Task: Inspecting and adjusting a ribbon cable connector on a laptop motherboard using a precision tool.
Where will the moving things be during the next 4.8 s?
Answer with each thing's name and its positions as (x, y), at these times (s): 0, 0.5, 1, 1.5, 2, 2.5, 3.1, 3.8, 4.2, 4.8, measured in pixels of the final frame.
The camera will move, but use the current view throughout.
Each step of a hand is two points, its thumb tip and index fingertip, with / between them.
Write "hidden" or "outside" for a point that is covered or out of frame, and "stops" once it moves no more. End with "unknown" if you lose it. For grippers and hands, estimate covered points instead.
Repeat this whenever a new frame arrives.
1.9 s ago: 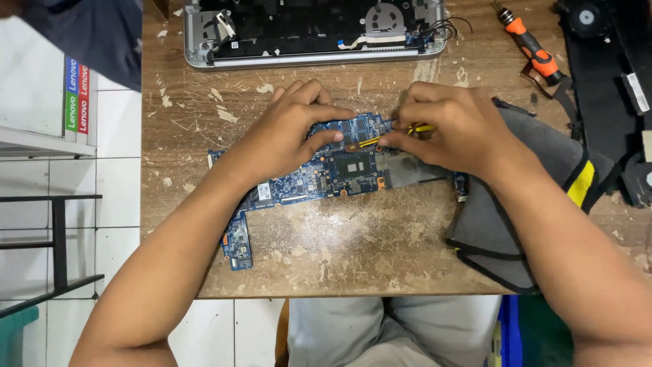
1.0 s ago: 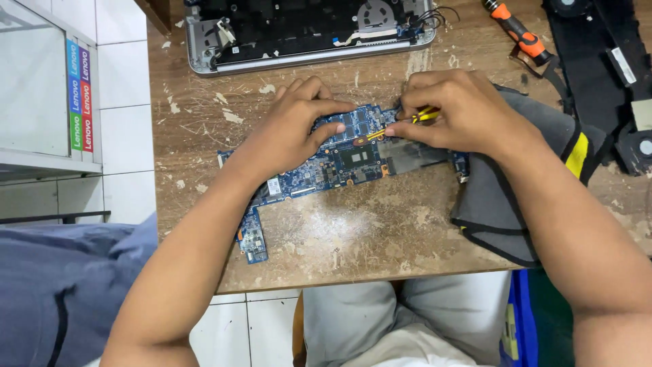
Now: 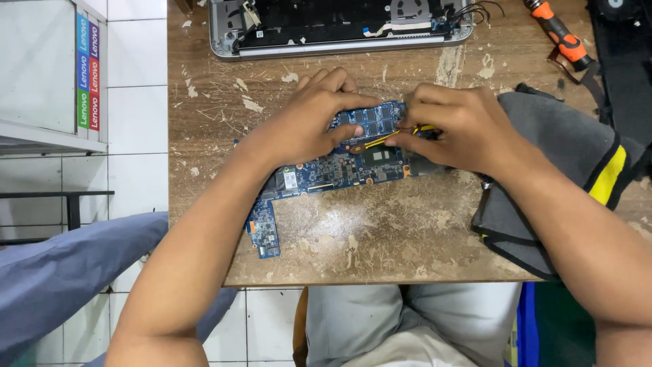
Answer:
yellow precision tool with brown tip: (393, 137) (425, 128) (429, 124) (415, 127) (443, 119) (415, 127) (417, 124) (420, 122) (420, 122) (427, 123)
right hand: (388, 143)/(409, 131) (423, 133)/(448, 125) (425, 130)/(449, 121) (412, 134)/(433, 123) (441, 121)/(470, 114) (411, 133)/(435, 123) (414, 128)/(435, 119) (416, 128)/(435, 118) (416, 129)/(436, 117) (425, 124)/(440, 118)

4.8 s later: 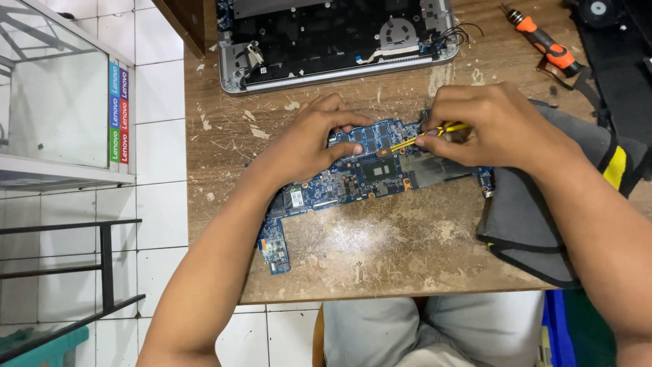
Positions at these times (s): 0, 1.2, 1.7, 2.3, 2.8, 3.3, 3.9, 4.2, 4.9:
yellow precision tool with brown tip: (423, 139) (420, 149) (417, 151) (413, 150) (420, 148) (408, 152) (409, 151) (401, 153) (431, 145)
right hand: (421, 140)/(435, 134) (421, 152)/(436, 149) (418, 154)/(434, 149) (413, 154)/(427, 149) (420, 152)/(434, 145) (407, 157)/(421, 152) (410, 155)/(422, 150) (403, 158)/(413, 154) (433, 150)/(450, 145)

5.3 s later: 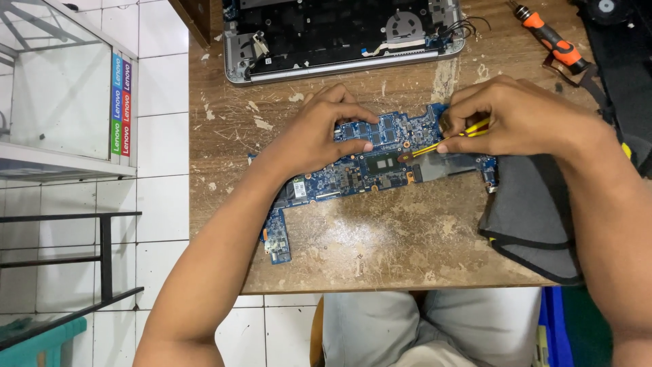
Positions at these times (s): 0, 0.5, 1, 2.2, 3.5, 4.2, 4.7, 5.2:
yellow precision tool with brown tip: (443, 143) (422, 150) (405, 149) (422, 137) (406, 160) (425, 149) (425, 156) (416, 163)
left hand: (372, 152)/(377, 124) (372, 152)/(377, 122) (370, 149)/(374, 124) (371, 151)/(378, 121) (371, 151)/(378, 121) (373, 152)/(379, 123) (370, 181)/(383, 133) (371, 181)/(384, 132)
right hand: (448, 150)/(459, 143) (420, 157)/(438, 149) (408, 151)/(420, 148) (423, 141)/(441, 134) (406, 162)/(423, 160) (417, 154)/(444, 140) (418, 162)/(447, 153) (411, 166)/(439, 157)

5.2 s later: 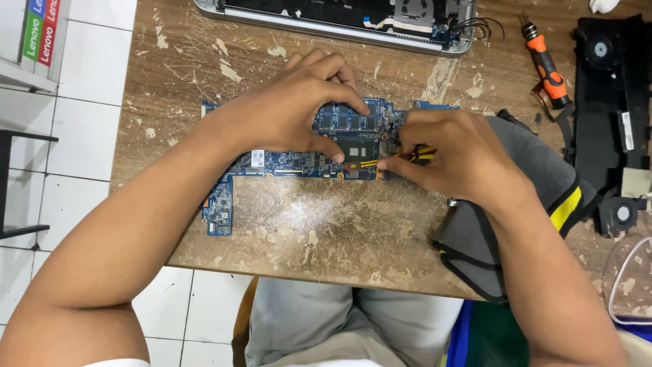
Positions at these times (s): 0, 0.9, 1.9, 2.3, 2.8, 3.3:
yellow precision tool with brown tip: (390, 160) (392, 158) (410, 148) (395, 151) (374, 154) (372, 155)
left hand: (340, 169)/(366, 118) (338, 164)/(367, 119) (335, 153)/(368, 114) (326, 166)/(366, 115) (322, 164)/(365, 115) (317, 163)/(365, 114)
right hand: (385, 162)/(415, 160) (387, 164)/(426, 162) (410, 151)/(427, 147) (396, 153)/(413, 156) (374, 160)/(389, 159) (371, 156)/(386, 161)

